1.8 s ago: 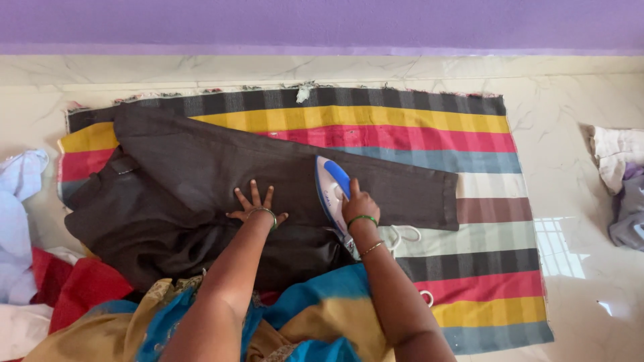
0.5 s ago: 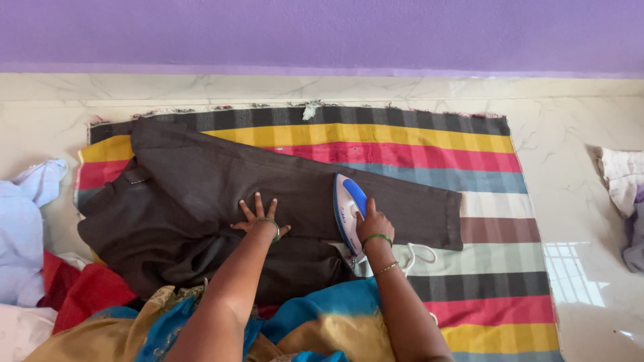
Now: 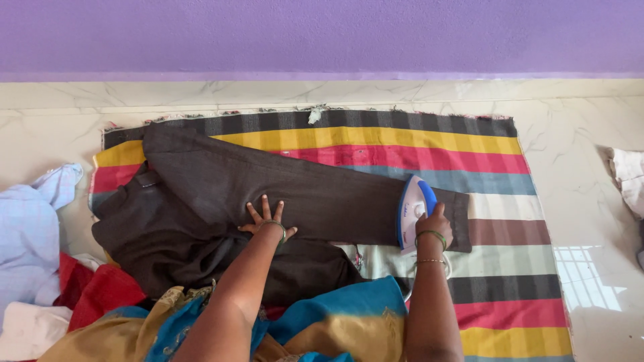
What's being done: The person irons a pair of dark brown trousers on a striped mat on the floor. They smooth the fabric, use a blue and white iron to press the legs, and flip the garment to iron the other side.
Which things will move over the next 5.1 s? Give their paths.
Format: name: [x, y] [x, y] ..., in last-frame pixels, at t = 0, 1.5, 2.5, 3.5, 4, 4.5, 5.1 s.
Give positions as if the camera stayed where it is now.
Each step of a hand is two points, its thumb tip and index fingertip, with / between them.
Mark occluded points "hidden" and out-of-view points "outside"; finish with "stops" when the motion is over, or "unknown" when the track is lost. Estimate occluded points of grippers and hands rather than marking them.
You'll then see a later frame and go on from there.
blue and white iron: [416, 211] [397, 212] [463, 286] [495, 292] [514, 286] [512, 288] [512, 292]
left hand: [298, 230]/[281, 201] [297, 231]/[281, 202] [284, 265]/[278, 242] [268, 280]/[260, 248] [263, 277]/[256, 247] [262, 276]/[256, 246] [254, 259]/[246, 238]
right hand: [422, 214]/[437, 208] [404, 214]/[418, 208] [466, 280]/[479, 278] [485, 290]/[504, 292] [497, 283]/[513, 286] [500, 286]/[517, 291] [504, 291]/[529, 299]

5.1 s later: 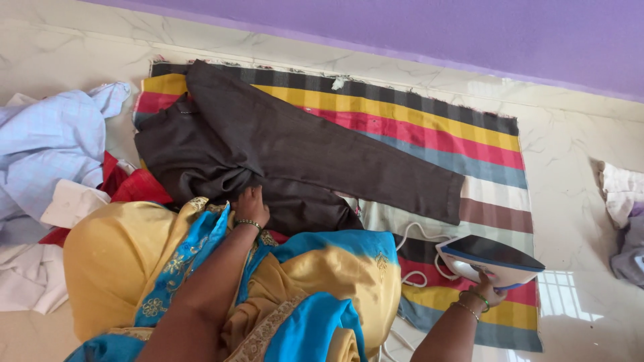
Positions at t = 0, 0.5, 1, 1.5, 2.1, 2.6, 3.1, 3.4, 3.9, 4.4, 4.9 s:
dark brown trousers: [277, 161] [277, 161] [275, 158] [276, 161] [219, 134] [220, 143] [226, 144] [234, 150] [241, 140] [247, 143] [238, 146]
left hand: [264, 206]/[259, 187] [239, 161]/[221, 146] [234, 119]/[196, 109] [211, 104]/[201, 106] [102, 83]/[80, 83] [266, 210]/[272, 177] [255, 176]/[253, 166] [251, 177]/[252, 152] [252, 136]/[249, 125] [191, 154]/[167, 175] [145, 149]/[114, 154]
right hand: [483, 263]/[505, 274] [473, 284]/[484, 290] [410, 197]/[422, 203] [422, 206]/[426, 209] [389, 163]/[399, 156] [338, 244]/[346, 224] [422, 191]/[426, 188] [379, 204]/[402, 197] [414, 207]/[417, 207] [420, 202]/[421, 204] [419, 199]/[422, 204]

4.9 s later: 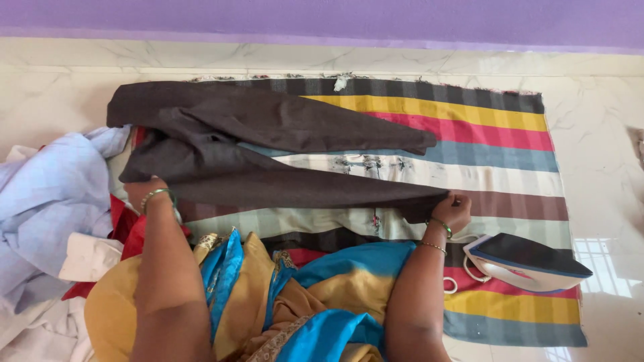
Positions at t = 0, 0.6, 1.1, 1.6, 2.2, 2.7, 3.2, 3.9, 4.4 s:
dark brown trousers: [252, 161] [257, 159] [262, 167] [260, 180] [255, 171] [264, 174] [288, 141] [285, 141] [283, 147]
left hand: [156, 172]/[127, 181] [321, 171]/[323, 146] [275, 74]/[277, 75] [270, 153]/[265, 116] [247, 88]/[231, 72] [276, 153]/[274, 152] [293, 103]/[291, 102] [317, 191]/[319, 168] [290, 185]/[294, 180]
right hand: [450, 194]/[454, 199] [447, 204]/[447, 205] [440, 203]/[443, 205] [439, 205]/[444, 207] [449, 201]/[457, 196] [459, 192]/[459, 198] [500, 179]/[503, 186] [442, 182]/[454, 187] [434, 188]/[450, 189]

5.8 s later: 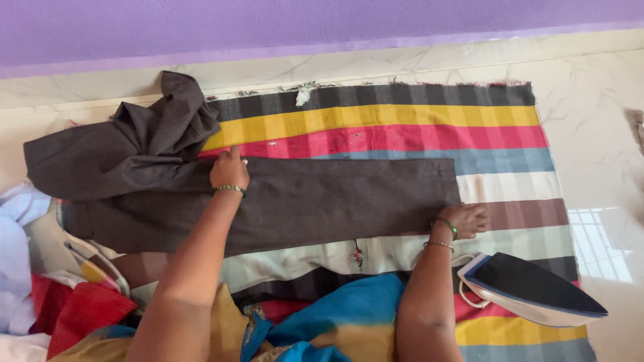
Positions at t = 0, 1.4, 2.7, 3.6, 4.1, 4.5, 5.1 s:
blue and white iron: [529, 290] [529, 290] [533, 283] [319, 210] [327, 209] [373, 202] [349, 204]
left hand: [244, 161]/[238, 151] [272, 246]/[265, 222] [275, 253]/[268, 229] [272, 254]/[265, 229] stops
right hand: [462, 206]/[476, 211] [509, 303]/[536, 314] [526, 282]/[556, 292] [323, 209]/[334, 187] [327, 206]/[328, 180] [370, 195]/[382, 170] [349, 198]/[358, 171]

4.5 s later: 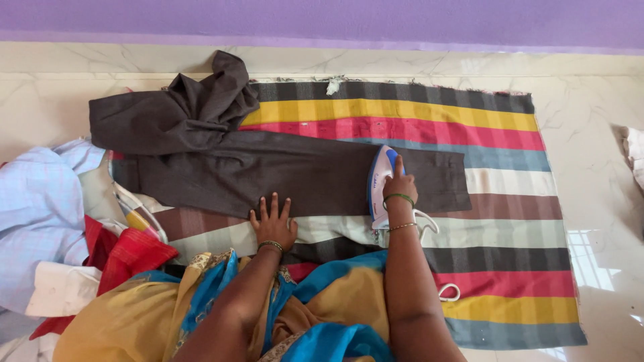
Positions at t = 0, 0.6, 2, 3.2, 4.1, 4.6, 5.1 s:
blue and white iron: [386, 185] [366, 185] [386, 181] [421, 183] [397, 180] [392, 189] [374, 176]
right hand: [385, 177]/[398, 156] [367, 178]/[376, 154] [396, 174]/[411, 152] [432, 171]/[456, 160] [406, 169]/[427, 153] [398, 181]/[418, 160] [380, 167]/[397, 146]

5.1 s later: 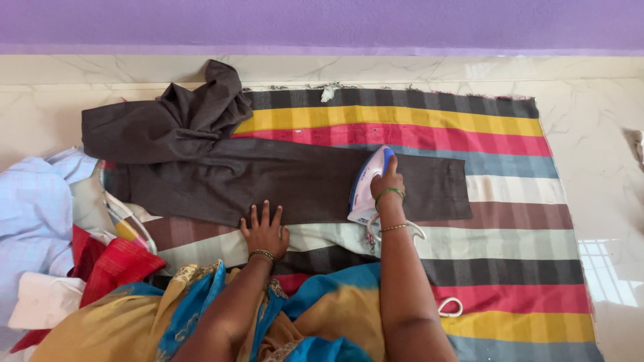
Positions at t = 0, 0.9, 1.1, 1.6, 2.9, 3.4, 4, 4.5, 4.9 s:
blue and white iron: [371, 185] [385, 198] [363, 193] [364, 186] [384, 192] [384, 194] [404, 195] [419, 198] [408, 208]
right hand: [378, 176]/[395, 155] [388, 192]/[403, 168] [365, 191]/[379, 164] [368, 182]/[380, 155] [392, 182]/[408, 159] [386, 189]/[403, 164] [414, 189]/[432, 165] [425, 193]/[447, 171] [416, 205]/[434, 180]

